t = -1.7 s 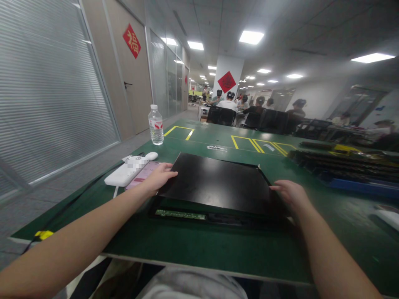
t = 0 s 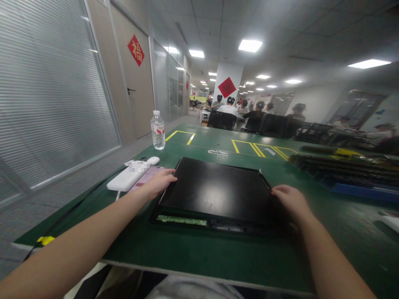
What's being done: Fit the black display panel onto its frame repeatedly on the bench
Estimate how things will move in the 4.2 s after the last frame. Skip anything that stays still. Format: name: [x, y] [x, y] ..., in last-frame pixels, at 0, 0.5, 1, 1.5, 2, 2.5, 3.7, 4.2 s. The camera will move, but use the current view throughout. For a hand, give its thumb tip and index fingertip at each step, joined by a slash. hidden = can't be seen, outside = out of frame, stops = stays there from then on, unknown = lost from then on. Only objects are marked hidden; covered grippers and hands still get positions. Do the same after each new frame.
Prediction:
right hand: [275, 192]/[273, 192] [272, 196]/[268, 193] [277, 201]/[269, 193] stops

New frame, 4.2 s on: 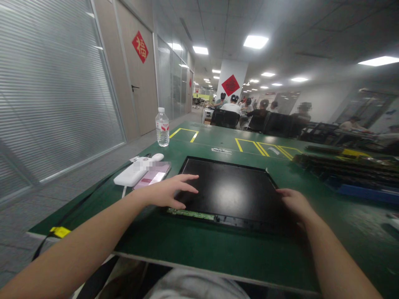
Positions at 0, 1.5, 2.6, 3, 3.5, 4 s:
left hand: [182, 208]/[198, 193] [179, 183]/[188, 181] [178, 182]/[186, 173] [175, 184]/[187, 177] [179, 178]/[184, 167] [180, 172]/[177, 165]

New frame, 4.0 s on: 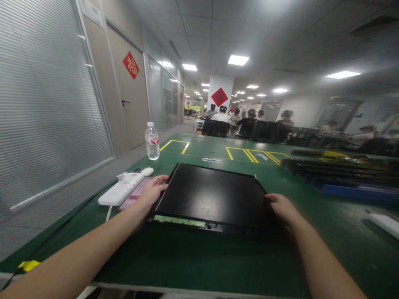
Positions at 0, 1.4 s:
left hand: [170, 185]/[167, 178] [180, 189]/[179, 182]

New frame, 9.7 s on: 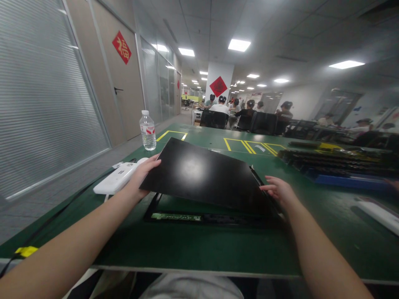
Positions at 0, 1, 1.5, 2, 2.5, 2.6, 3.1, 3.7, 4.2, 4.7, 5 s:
black display panel: [206, 172] [213, 179] [213, 179] [213, 180] stops
left hand: [164, 163]/[168, 154] [171, 171]/[174, 164] [172, 171]/[174, 163] [174, 173]/[175, 165] [174, 174]/[177, 168] [173, 174]/[177, 168] [176, 177]/[177, 173] [176, 175]/[168, 171] stops
right hand: [267, 182]/[264, 178] [270, 183]/[269, 183] [270, 183]/[270, 184] [270, 184]/[269, 185] [270, 185]/[268, 186] stops

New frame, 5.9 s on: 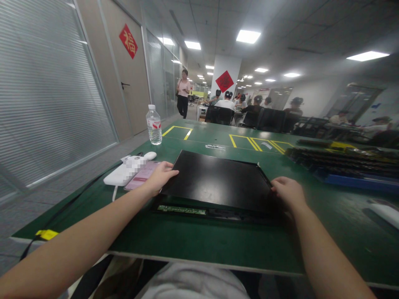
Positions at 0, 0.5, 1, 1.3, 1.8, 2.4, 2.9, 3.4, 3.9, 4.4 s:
left hand: [181, 172]/[174, 167] [182, 172]/[175, 167] [181, 173]/[180, 167] [180, 174]/[182, 165] [181, 174]/[180, 166] [182, 173]/[180, 166] [182, 171]/[182, 164] [181, 177]/[181, 176] [180, 179]/[178, 175] [179, 180]/[178, 177]
right hand: [274, 184]/[271, 185] [273, 183]/[270, 183] [271, 188]/[267, 187] [272, 194]/[265, 186] stops

